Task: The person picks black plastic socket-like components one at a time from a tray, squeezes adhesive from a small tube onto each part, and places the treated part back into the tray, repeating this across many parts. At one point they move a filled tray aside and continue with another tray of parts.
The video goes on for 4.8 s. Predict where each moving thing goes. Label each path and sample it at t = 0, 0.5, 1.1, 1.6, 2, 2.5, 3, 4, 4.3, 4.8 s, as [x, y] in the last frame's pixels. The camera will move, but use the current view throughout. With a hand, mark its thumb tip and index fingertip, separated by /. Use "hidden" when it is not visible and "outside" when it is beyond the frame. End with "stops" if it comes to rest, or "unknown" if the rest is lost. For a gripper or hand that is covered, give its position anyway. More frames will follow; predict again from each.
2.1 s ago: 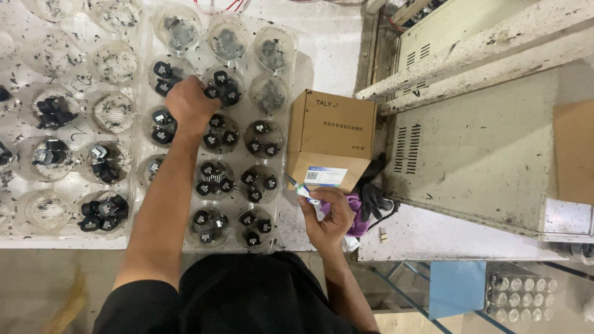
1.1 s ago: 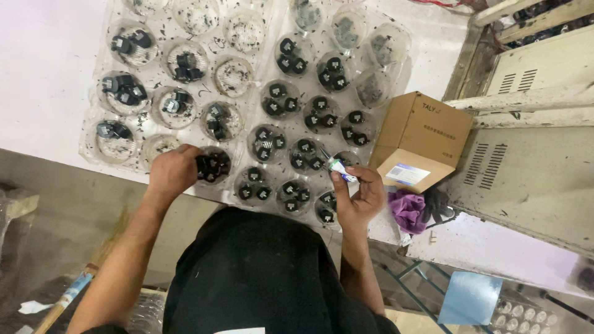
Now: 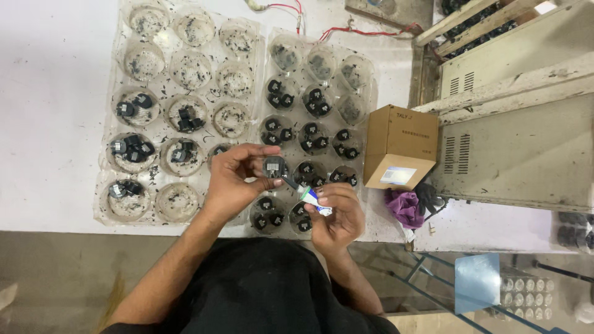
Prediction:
small adhesive tube: [309, 197] [307, 170] [307, 175] [307, 179] [312, 175] [303, 185] [302, 187] [387, 198] [390, 198] [383, 190]
black plastic socket part: [274, 167] [272, 147] [275, 153] [274, 154] [277, 162] [276, 177] [274, 178] [347, 110] [346, 104] [349, 101]
left hand: [278, 183]/[274, 154] [272, 158]/[273, 136] [274, 167]/[276, 144] [275, 168]/[274, 146] [278, 171]/[278, 148] [271, 185]/[278, 169] [267, 185]/[279, 173] [352, 113]/[352, 99] [344, 101]/[354, 90] [290, 106]/[295, 85]
right hand: [306, 201]/[322, 201] [303, 175]/[317, 173] [304, 176]/[318, 176] [306, 180]/[319, 180] [310, 182]/[325, 178] [299, 186]/[314, 188] [300, 191]/[315, 188] [383, 205]/[399, 203] [388, 205]/[402, 201] [379, 194]/[393, 188]

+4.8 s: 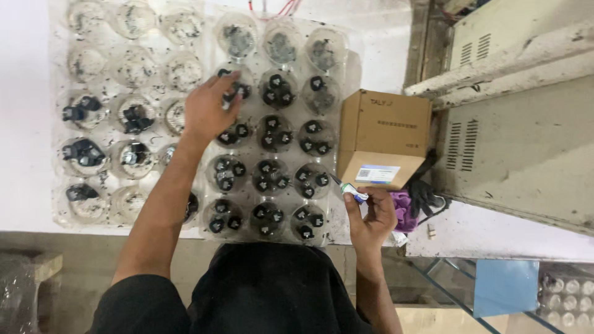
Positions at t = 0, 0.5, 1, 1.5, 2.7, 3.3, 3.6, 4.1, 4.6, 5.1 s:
small adhesive tube: [351, 191] [284, 190] [268, 198] [266, 156] [258, 191] [257, 192] [261, 192] [265, 197] [294, 191] [375, 201]
black plastic socket part: hidden [173, 167] [179, 147] [206, 138] [229, 163] [229, 161] [232, 169] [239, 184] [251, 169] [318, 108]
left hand: [239, 97]/[241, 72] [180, 168]/[170, 156] [190, 146]/[178, 133] [213, 145]/[206, 119] [234, 175]/[224, 154] [237, 176]/[229, 149] [234, 181]/[234, 156] [230, 190]/[243, 172] [248, 174]/[253, 152] [320, 114]/[321, 97]
right hand: [347, 196]/[362, 189] [281, 194]/[295, 177] [266, 203]/[280, 191] [271, 163]/[278, 156] [259, 192]/[267, 197] [258, 192]/[267, 196] [260, 195]/[271, 195] [264, 200]/[276, 201] [295, 198]/[309, 196] [373, 207]/[387, 206]

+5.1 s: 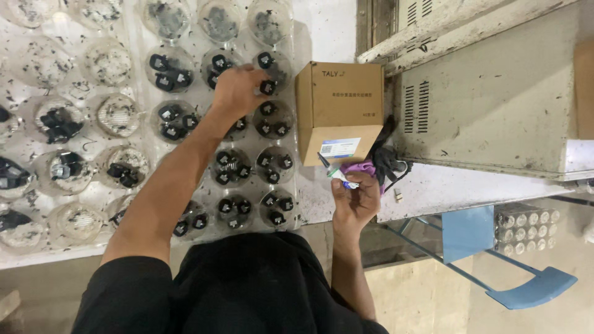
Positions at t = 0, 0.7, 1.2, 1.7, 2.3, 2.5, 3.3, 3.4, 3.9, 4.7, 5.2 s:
small adhesive tube: [338, 175] [341, 173] [278, 178] [249, 192] [187, 210] [192, 220] [193, 230] [193, 229] [205, 220] [210, 218] [319, 184]
black plastic socket part: [267, 87] [280, 80] stops
black plastic socket part: hidden [113, 171] [114, 179] [49, 170] [115, 191] [114, 211] [125, 217] [128, 215] [154, 214] [166, 213] [203, 118]
left hand: [271, 94]/[269, 75] [225, 96]/[224, 88] [114, 172]/[121, 160] [100, 156]/[68, 151] [155, 193]/[132, 163] [151, 207]/[131, 185] [158, 220]/[141, 195] [159, 218]/[143, 194] [172, 217]/[169, 187] [170, 217]/[184, 195] [221, 121]/[210, 101]
right hand: [336, 181]/[350, 179] [338, 178]/[354, 178] [278, 184]/[295, 182] [245, 198]/[260, 188] [185, 217]/[198, 220] [194, 221]/[199, 228] [195, 232]/[202, 237] [194, 231]/[201, 236] [200, 224]/[213, 225] [208, 220]/[218, 220] [317, 190]/[331, 187]

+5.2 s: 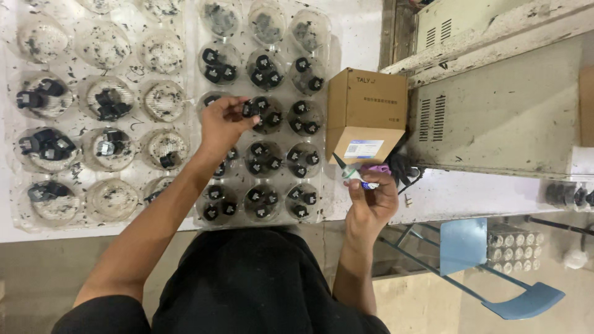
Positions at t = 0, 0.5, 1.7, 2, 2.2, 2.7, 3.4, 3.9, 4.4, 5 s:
small adhesive tube: [354, 174] [370, 175] [303, 174] [289, 175] [280, 177] [262, 215] [258, 214] [255, 216] [255, 213] [267, 213]
black plastic socket part: [250, 109] [301, 84] stops
black plastic socket part: [169, 160] [169, 160] [161, 147] [172, 141] [215, 149] [213, 186] [220, 185] [219, 182] [230, 188] [240, 201]
left hand: [261, 114]/[253, 95] [310, 90]/[290, 82] [178, 148]/[169, 129] [199, 137]/[182, 128] [222, 162]/[215, 138] [228, 197]/[219, 159] [219, 198]/[218, 173] [223, 196]/[218, 169] [229, 200]/[234, 171] [230, 209]/[247, 185]
right hand: [352, 180]/[364, 178] [370, 182]/[381, 179] [302, 180]/[311, 169] [283, 182]/[298, 176] [275, 185]/[290, 184] [254, 217]/[272, 221] [257, 215]/[269, 220] [253, 215]/[264, 221] [254, 217]/[267, 216] [260, 214]/[278, 219]

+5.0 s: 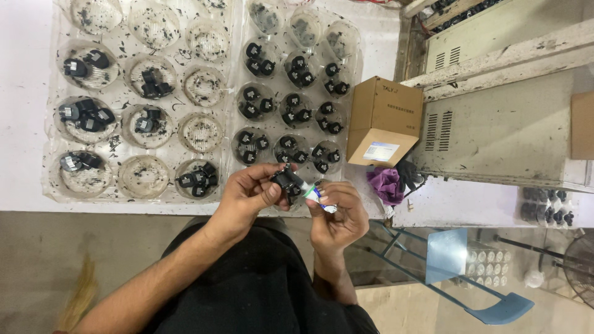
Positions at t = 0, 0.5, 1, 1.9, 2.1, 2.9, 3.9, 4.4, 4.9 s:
small adhesive tube: [314, 194] [316, 189] [354, 165] [375, 148] [361, 149] [302, 166] [288, 144] [286, 147] [289, 151]
black plastic socket part: [286, 182] [286, 176] [253, 60] [261, 6] stops
black plastic socket part: hidden hidden hidden hidden hidden [191, 178] [252, 116] [252, 122] [254, 125]
left hand: [278, 187]/[290, 168] [276, 178]/[291, 167] [270, 62]/[259, 44] [251, 21]/[246, 6] [205, 74]/[204, 64] [193, 185]/[189, 178] [253, 130]/[253, 102] [252, 137]/[255, 106] [255, 140]/[255, 110]
right hand: [306, 195]/[325, 199] [310, 190]/[327, 192] [351, 167]/[366, 167] [371, 153]/[385, 150] [358, 154]/[371, 150] [297, 171]/[310, 163] [287, 148]/[302, 145] [284, 149]/[298, 148] [288, 152]/[301, 153]

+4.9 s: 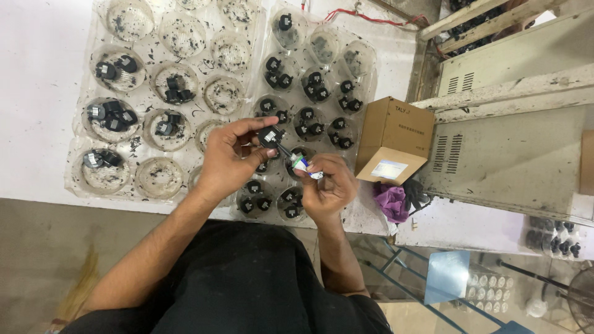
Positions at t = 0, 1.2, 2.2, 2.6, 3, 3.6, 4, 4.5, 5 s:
small adhesive tube: [302, 165] [312, 178] [360, 193] [363, 193] [366, 185] [338, 177] [314, 183] [319, 172] [319, 160]
black plastic socket part: [270, 137] [284, 165] [282, 54] [290, 43] stops
black plastic socket part: hidden hidden hidden hidden hidden [208, 180] [209, 181] [191, 147] [285, 129]
left hand: [270, 151]/[272, 123] [278, 171]/[288, 156] [293, 58]/[288, 35] [293, 51]/[300, 31] [289, 38]/[301, 22] [204, 161]/[210, 148] [206, 182]/[214, 168] [206, 147]/[197, 126] [285, 142]/[289, 115]
right hand: [300, 165]/[313, 167] [308, 181]/[324, 181] [356, 196]/[368, 193] [361, 196]/[373, 193] [363, 190]/[375, 186] [334, 181]/[347, 175] [310, 186]/[321, 180] [312, 178]/[328, 173] [315, 163]/[330, 165]

